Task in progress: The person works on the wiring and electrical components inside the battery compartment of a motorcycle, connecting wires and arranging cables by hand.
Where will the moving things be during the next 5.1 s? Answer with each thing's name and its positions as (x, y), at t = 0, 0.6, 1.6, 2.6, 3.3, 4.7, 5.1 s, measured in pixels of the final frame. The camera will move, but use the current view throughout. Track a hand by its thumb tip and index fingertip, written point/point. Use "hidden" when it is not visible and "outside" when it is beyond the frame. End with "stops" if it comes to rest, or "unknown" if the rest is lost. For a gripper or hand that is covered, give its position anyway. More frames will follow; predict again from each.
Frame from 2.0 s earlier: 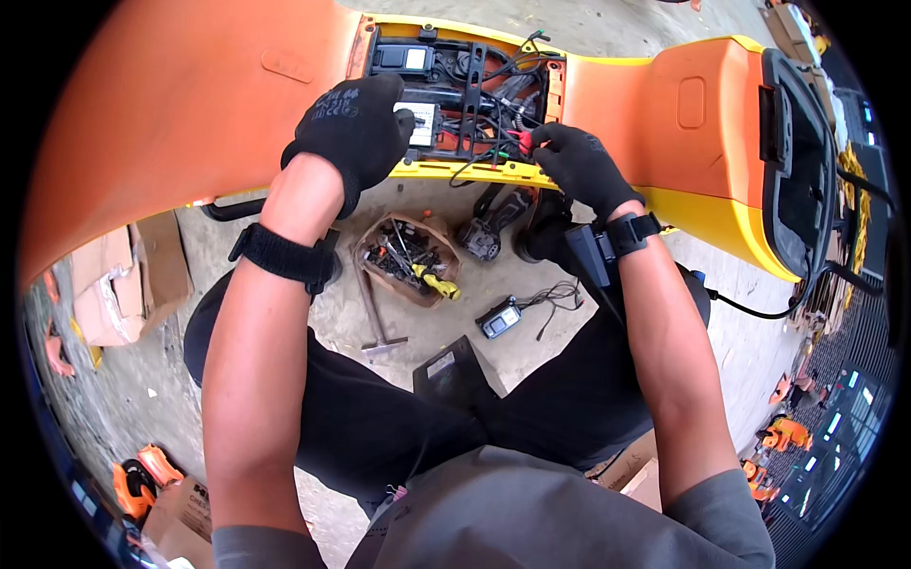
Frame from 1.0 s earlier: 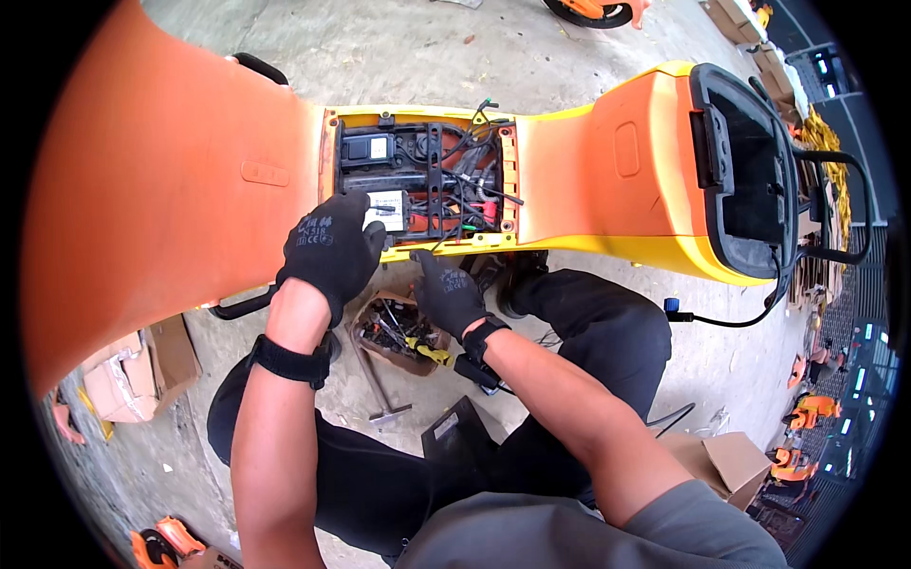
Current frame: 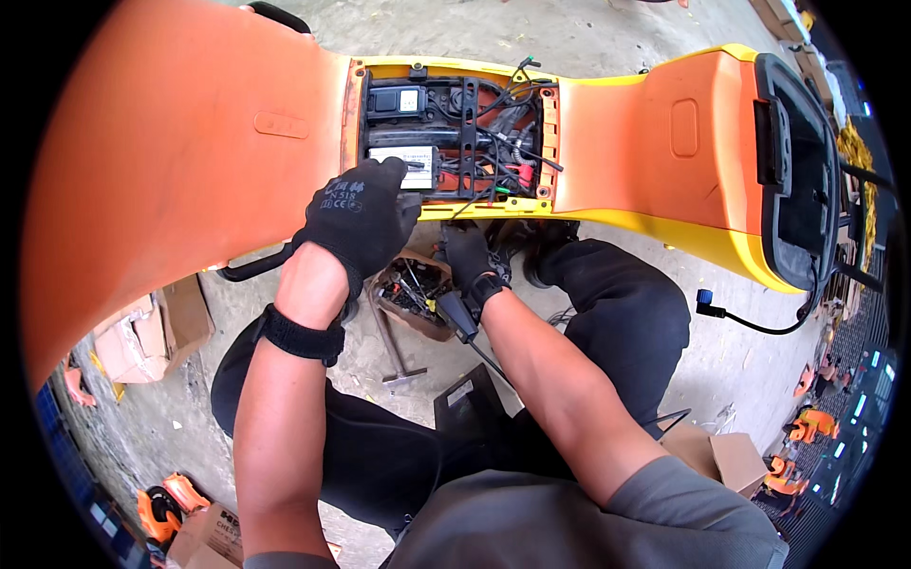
black cable with large blue connector: (460, 212) (471, 209) (571, 195) (554, 169) (549, 171) (530, 175) (519, 174)
black cable with small blue connector: (532, 64) (532, 64) (532, 64) (532, 64) (532, 64) (532, 64) (526, 92)
left hand: (410, 208)/(397, 174) (401, 201)/(389, 169) (482, 173)/(487, 161) (448, 198)/(454, 194) (455, 206)/(445, 198) (504, 109)/(481, 90) (509, 122)/(498, 105)
right hand: (438, 224)/(446, 217) (468, 215)/(462, 213) (579, 213)/(575, 208) (567, 194)/(562, 181) (565, 188)/(562, 183) (537, 206)/(538, 192) (529, 198)/(525, 189)

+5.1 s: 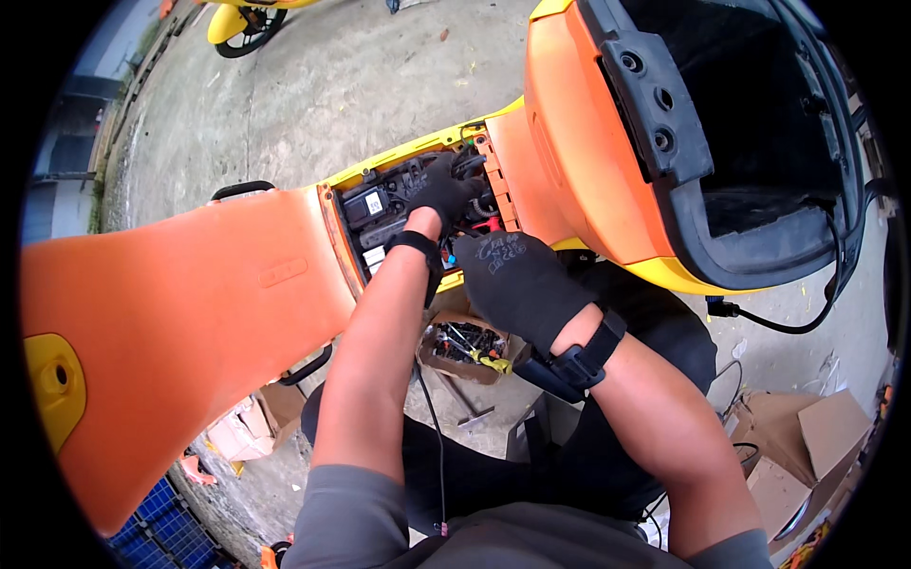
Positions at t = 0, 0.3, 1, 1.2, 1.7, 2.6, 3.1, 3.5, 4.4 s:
black cable with large blue connector: (453, 257) (446, 259) (478, 211) (477, 203) (468, 128) (459, 162) (460, 156) (465, 146) (466, 141)
black cable with small blue connector: (467, 148) (471, 133) (423, 227) (417, 228) (428, 225) (433, 236) (442, 234) hidden hidden
black cable with green connector: (445, 139) (444, 148) (415, 221) (410, 221) (419, 221) (454, 238) hidden hidden hidden
left hand: (475, 176)/(462, 162) (458, 172)/(452, 166) (437, 224)/(445, 208) (435, 222)/(440, 208) (443, 223)/(449, 208) (455, 235)/(457, 225) (460, 240)/(447, 234) (461, 230)/(454, 210) (478, 241)/(484, 223)
right hand: (477, 270)/(473, 262) (466, 269)/(466, 268) (493, 227)/(495, 215) (488, 215)/(491, 203) (470, 148)/(467, 139) (466, 179)/(462, 186) (466, 174)/(462, 180) (466, 163)/(463, 169) (468, 156)/(467, 157)

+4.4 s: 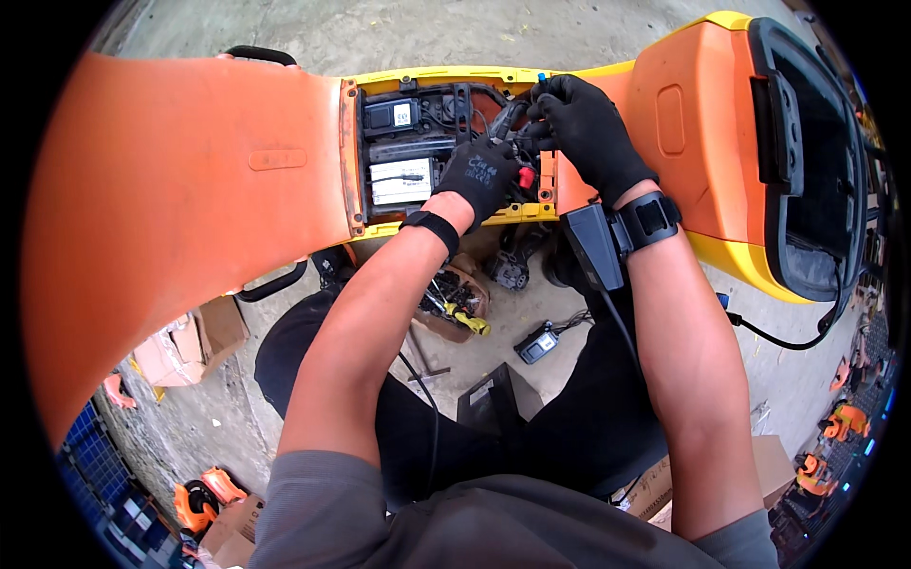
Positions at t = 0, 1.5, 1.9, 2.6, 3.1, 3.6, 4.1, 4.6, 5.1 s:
black cable with large blue connector: (542, 83) (561, 71) (562, 58) (511, 110) (516, 110) (520, 107) (525, 105) (524, 100) (520, 111)
black cable with small blue connector: hidden hidden (444, 89) (497, 107) (496, 109) (496, 107) (499, 108) (503, 105) (507, 112)
left hand: (499, 188)/(510, 171) (515, 157)/(516, 146) (465, 113)/(470, 114) (495, 124)/(503, 115) (494, 123)/(505, 114) (498, 121)/(505, 110) stops
right hand: (540, 97)/(534, 98) (557, 87)/(554, 83) (557, 74)/(557, 72) (530, 120)/(522, 108) (527, 118)/(518, 112) (525, 117)/(511, 110) (527, 115)/(515, 107) (534, 112)/(534, 105) (530, 121)/(525, 113)

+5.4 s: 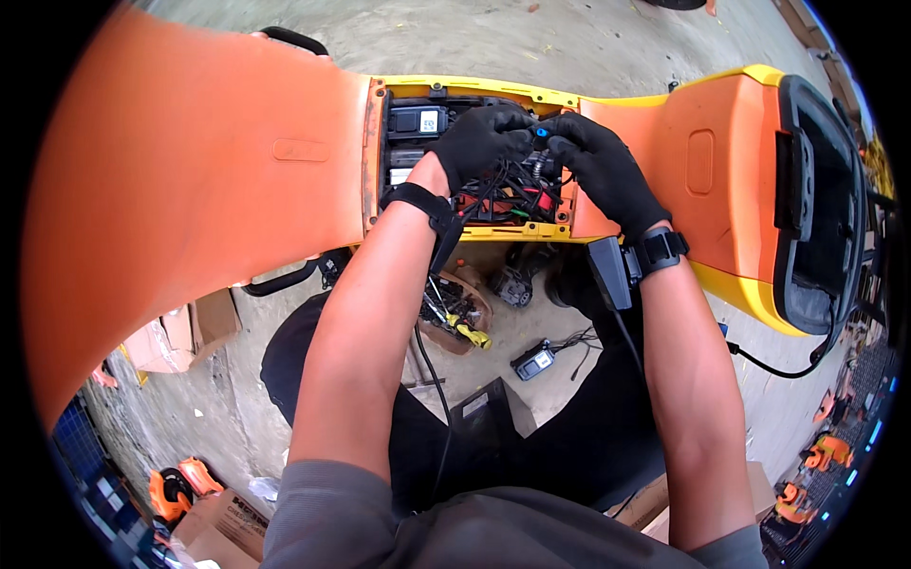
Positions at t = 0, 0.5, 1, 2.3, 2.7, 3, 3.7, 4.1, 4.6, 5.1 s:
black cable with large blue connector: (544, 134) (526, 141) (521, 147) (557, 159) (552, 164) (551, 169) (545, 172) (540, 182) (541, 157) (587, 172)
black cable with small blue connector: (530, 131) hidden hidden (538, 155) (533, 160) (532, 165) (530, 172) (528, 179) (520, 154) (542, 147)
black cable with green connector: hidden hidden hidden (483, 125) (537, 89) stops
left hand: (530, 137)/(535, 128) (541, 136)/(545, 121) (548, 130)/(547, 119) (531, 158)/(533, 150) (526, 159)/(527, 158) (526, 166)/(527, 167) (525, 168)/(524, 173) (527, 169)/(526, 174) (510, 140)/(516, 139) (496, 149)/(511, 101)
right hand: (555, 145)/(545, 132) (555, 146)/(540, 138) (559, 144)/(544, 142) (560, 157)/(565, 162) (553, 162)/(560, 173) (552, 167)/(561, 180) (545, 173)/(554, 190) (544, 174)/(547, 187) (546, 157)/(547, 164) (598, 128)/(599, 117)

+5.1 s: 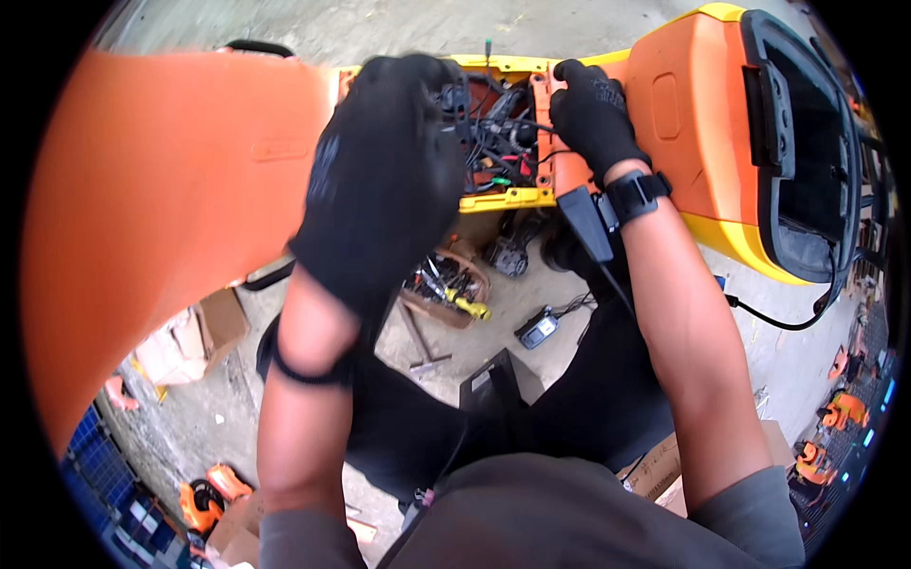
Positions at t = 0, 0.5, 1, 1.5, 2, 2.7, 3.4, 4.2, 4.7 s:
black cable with large blue connector: (532, 125) (532, 125) (532, 125) (501, 107) (524, 97) (516, 94) (496, 87) (497, 91) (486, 92)
left hand: (413, 131)/(421, 80) (463, 249)/(491, 203) (419, 260)/(442, 213) (406, 207)/(407, 176) (404, 208)/(407, 178) (341, 175)/(344, 152) (336, 160)/(327, 153) (348, 156)/(332, 142) (327, 148)/(314, 145)
right hand: (543, 85)/(544, 74) (485, 232)/(494, 226) (509, 207)/(517, 204) (526, 128)/(523, 129) (509, 126)/(506, 129) (479, 140)/(495, 154) (498, 91)/(502, 103) (504, 109)/(509, 121) (495, 115)/(500, 122)

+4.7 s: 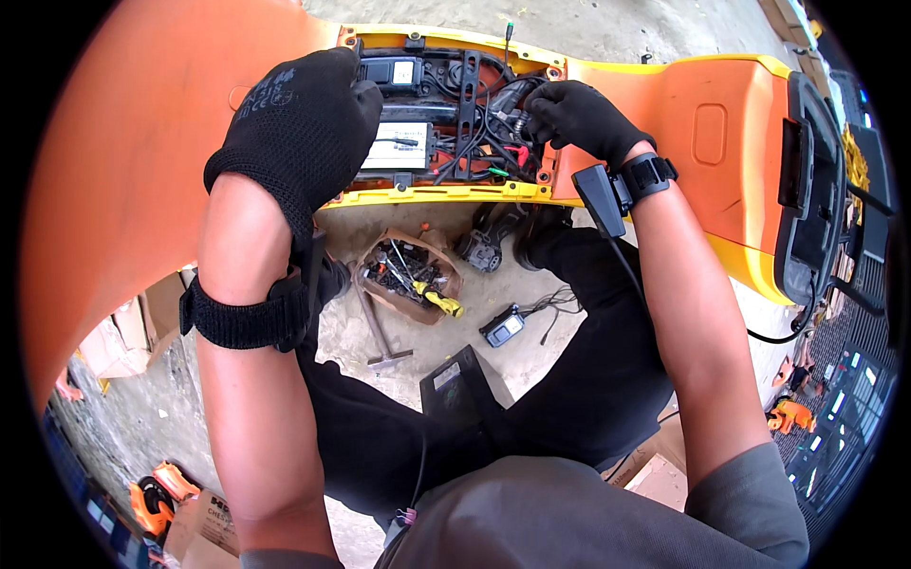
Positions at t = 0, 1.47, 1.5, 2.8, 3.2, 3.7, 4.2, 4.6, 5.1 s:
left hand: (367, 89)/(346, 84) (378, 94)/(355, 75) (379, 95)/(355, 76) (378, 99)/(352, 79) (372, 99)/(347, 78) (398, 131)/(394, 104) (383, 144)/(385, 130) (382, 140)/(383, 126) (443, 171)/(437, 146)
right hand: (529, 105)/(528, 113) (529, 127)/(531, 128) (529, 130)/(531, 130) (529, 126)/(527, 124) (525, 107)/(517, 112) (538, 110)/(539, 101) (453, 352)/(453, 339) (452, 355)/(452, 342) (446, 338)/(448, 326)

